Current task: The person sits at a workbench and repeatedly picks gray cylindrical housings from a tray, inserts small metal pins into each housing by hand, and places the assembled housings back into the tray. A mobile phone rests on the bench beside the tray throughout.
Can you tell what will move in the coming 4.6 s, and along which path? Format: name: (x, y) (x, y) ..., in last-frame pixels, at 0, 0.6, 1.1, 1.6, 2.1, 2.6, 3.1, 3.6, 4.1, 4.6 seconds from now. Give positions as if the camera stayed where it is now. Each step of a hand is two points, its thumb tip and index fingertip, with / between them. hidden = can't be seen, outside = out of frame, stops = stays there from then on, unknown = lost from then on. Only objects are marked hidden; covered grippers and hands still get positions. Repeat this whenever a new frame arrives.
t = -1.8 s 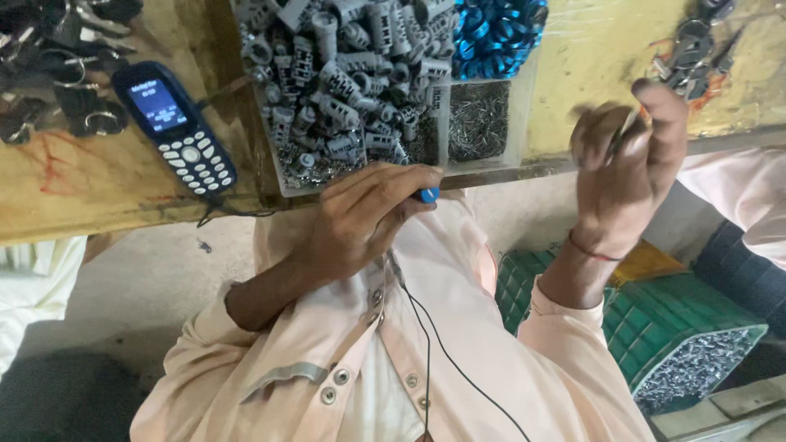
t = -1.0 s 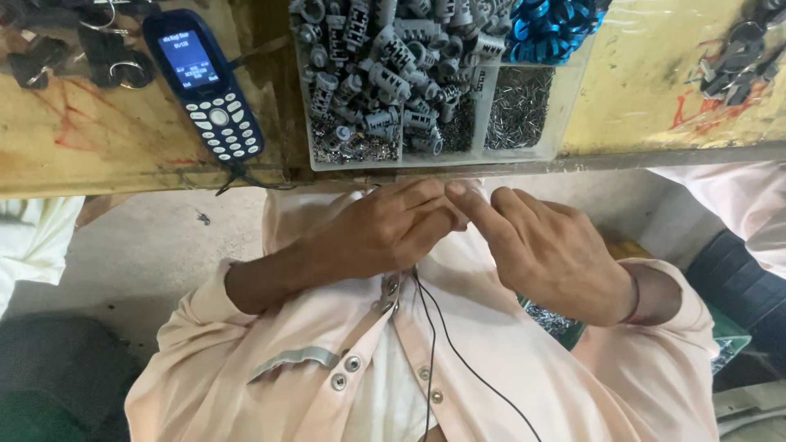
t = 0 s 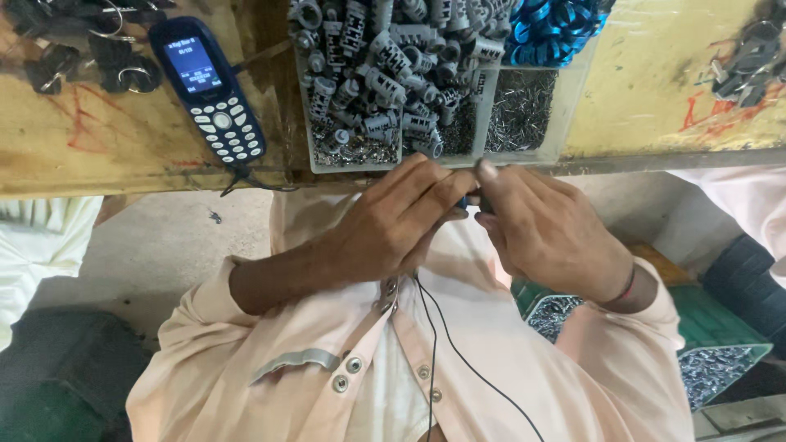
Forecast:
gray lock cylinder with blue cap: (462, 201) (460, 183) (606, 89) stops
black-headed keys on a ring: (484, 201) (490, 183) (614, 112) stops
small shiny metal plate: hidden hidden hidden (387, 152) (393, 164) (477, 201) (478, 197) (457, 194) (468, 194) (471, 209)
left hand: (439, 216)/(465, 178) (472, 204)/(458, 138) (345, 174)/(355, 156) (361, 176)/(369, 160) (386, 182)/(387, 167) (461, 211)/(474, 192) (470, 202)/(472, 184) (451, 200)/(452, 189) (463, 202)/(465, 190) (459, 214)/(463, 203)
right hand: (489, 218)/(494, 161) (495, 207)/(496, 130) (468, 156)/(471, 139) (487, 144)/(486, 137) (494, 162)/(501, 152) (494, 212)/(493, 201) (482, 196)/(493, 183) (530, 150)/(543, 146) (521, 173)/(528, 167) (477, 219)/(483, 210)

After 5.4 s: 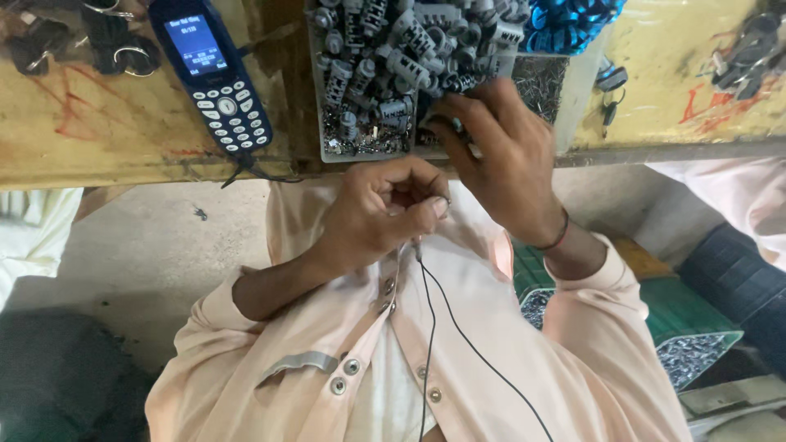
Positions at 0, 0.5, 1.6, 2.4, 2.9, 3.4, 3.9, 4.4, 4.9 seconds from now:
gray lock cylinder with blue cap: (604, 68) (604, 68) (604, 68) (604, 68) (604, 68) (604, 68) (558, 99) (528, 254) hidden
black-headed keys on a ring: (612, 92) (612, 92) (612, 92) (612, 92) (612, 92) (612, 92) (548, 159) (507, 221) hidden
gray cylindrical housing: (442, 123) (462, 178) hidden (485, 165) (485, 174) (489, 204) (481, 185) hidden hidden
blue metal cap: hidden hidden hidden (503, 168) (493, 174) (497, 205) (489, 185) hidden hidden
small shiny metal plate: (446, 203) (460, 192) hidden hidden hidden hidden hidden hidden hidden
left hand: (439, 204)/(442, 197) (449, 198)/(443, 194) (456, 209)/(466, 199) (469, 186)/(471, 176) (472, 188)/(465, 186) (488, 214)/(500, 185) (480, 192)/(490, 165) (474, 226)/(466, 209) (352, 166)/(358, 155)
right hand: (444, 128)/(448, 103) (471, 187)/(480, 163) outside (516, 176)/(510, 148) (505, 180)/(518, 167) (593, 126)/(636, 97) (530, 178)/(583, 166) (493, 290)/(477, 219) (473, 147)/(483, 137)

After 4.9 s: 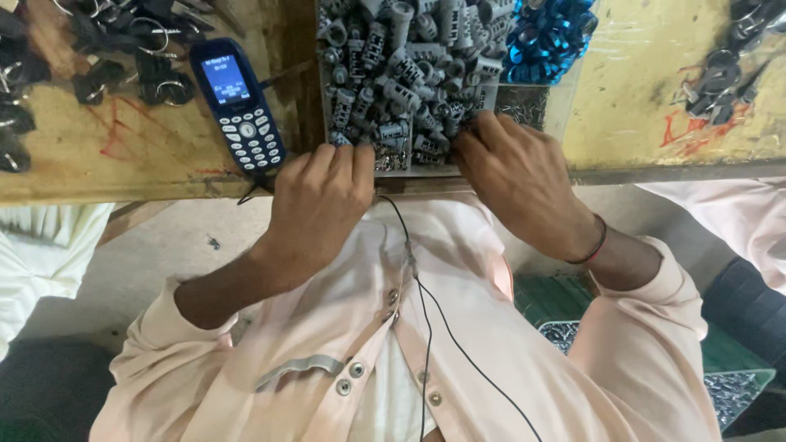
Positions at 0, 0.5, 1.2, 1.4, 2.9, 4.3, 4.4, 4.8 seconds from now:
small shiny metal plate: hidden (359, 164) (429, 179) (441, 174) (461, 160) (485, 169) (486, 182) (473, 195)
left hand: (348, 180)/(353, 170) (372, 189)/(367, 177) (424, 187)/(424, 168) (435, 180)/(438, 162) (459, 169)/(457, 154) (479, 175)/(484, 169) (478, 182)/(484, 173) (469, 197)/(467, 188)
right hand: (460, 161)/(468, 152) (476, 147)/(480, 140) (468, 155)/(472, 143) (478, 147)/(485, 146) (505, 141)/(511, 128) (488, 179)/(501, 172) (486, 190)/(495, 181) (474, 191)/(498, 186)

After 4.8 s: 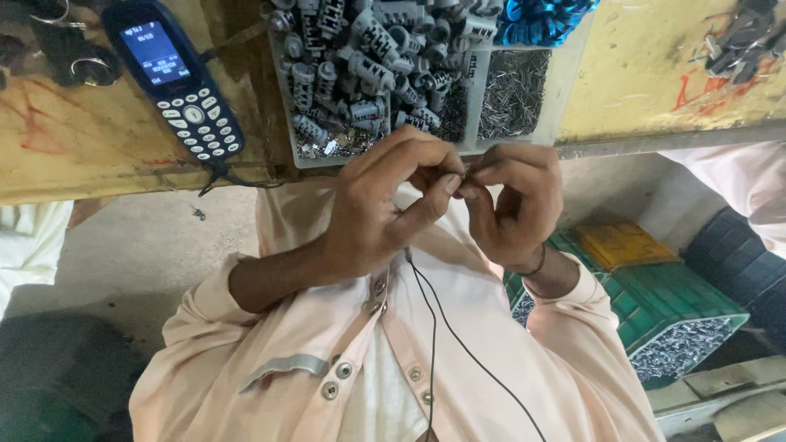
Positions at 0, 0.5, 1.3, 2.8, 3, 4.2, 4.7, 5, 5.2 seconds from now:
gray cylindrical housing: hidden hidden (458, 134) hidden (469, 173) (451, 168) (449, 185) (447, 196) (439, 193)
blue metal cap: hidden hidden hidden (575, 36) (488, 166) (487, 165) (468, 185) (455, 198) (447, 194)
small shiny metal plate: (462, 179) (438, 215) (438, 210) hidden hidden hidden hidden hidden hidden
left hand: (457, 185)/(455, 172) (432, 225)/(435, 214) (430, 219)/(431, 206) (445, 199)/(451, 188) (450, 193)/(459, 179) (435, 195)/(451, 176) (444, 186)/(462, 159) (455, 210)/(464, 186) (451, 203)/(461, 175)
right hand: (464, 173)/(491, 168) (451, 120)/(463, 102) (438, 148)/(446, 127) (572, 38)/(567, 33) (495, 179)/(485, 153) (501, 175)/(500, 152) (451, 180)/(464, 153) unknown

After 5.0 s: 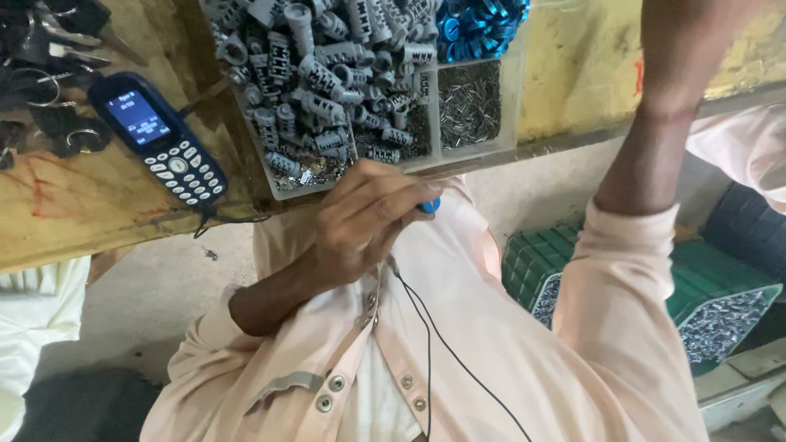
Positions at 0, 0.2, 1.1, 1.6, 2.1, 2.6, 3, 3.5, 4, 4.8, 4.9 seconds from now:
gray cylindrical housing: (422, 204) (413, 202) (426, 220) (554, 52) stops
blue metal cap: (430, 205) (421, 202) (441, 222) (563, 58) stops
small shiny metal plate: hidden hidden hidden hidden hidden (351, 180) (420, 161) (418, 152) (421, 155) (404, 158) (404, 155)
left hand: (427, 216)/(428, 192) (420, 210)/(422, 182) (440, 230)/(444, 205) (309, 194)/(311, 171) (318, 188)/(314, 178) (352, 195)/(344, 174) (412, 170)/(415, 150) (409, 161)/(412, 140) (406, 163)/(414, 139) (390, 163)/(394, 147) (390, 167)/(393, 147)

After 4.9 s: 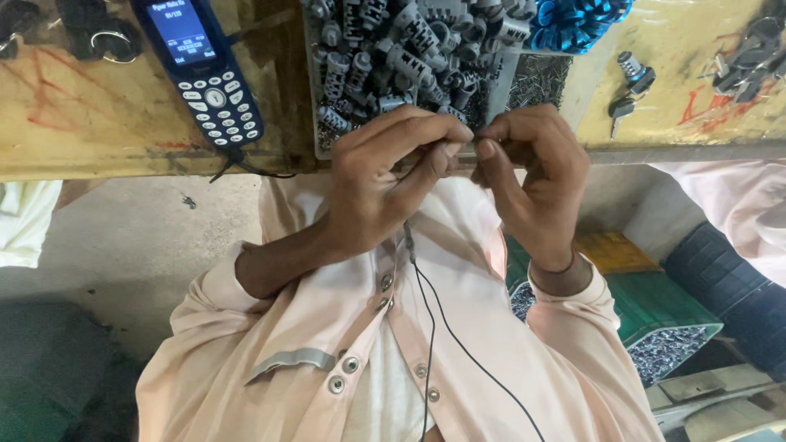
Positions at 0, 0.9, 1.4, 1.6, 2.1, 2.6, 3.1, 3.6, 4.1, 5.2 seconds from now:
small shiny metal plate: (467, 140) (466, 180) (472, 179) (462, 171) (457, 172) (475, 164) (464, 180) (456, 185) (456, 184) (441, 192)
left hand: (448, 150)/(458, 129) (457, 186)/(460, 171) (463, 180)/(467, 167) (453, 178)/(459, 160) (451, 177)/(454, 163) (470, 172)/(477, 156) (454, 179)/(460, 168) (445, 187)/(451, 174) (446, 188)/(453, 171) (436, 196)/(442, 182)
right hand: (481, 138)/(486, 133) (470, 175)/(494, 118) (487, 180)/(488, 161) (473, 169)/(483, 137) (534, 122)/(540, 116) (479, 167)/(495, 156) (469, 186)/(480, 175) (464, 189)/(475, 179) (460, 189)/(476, 176) (446, 198)/(454, 190)

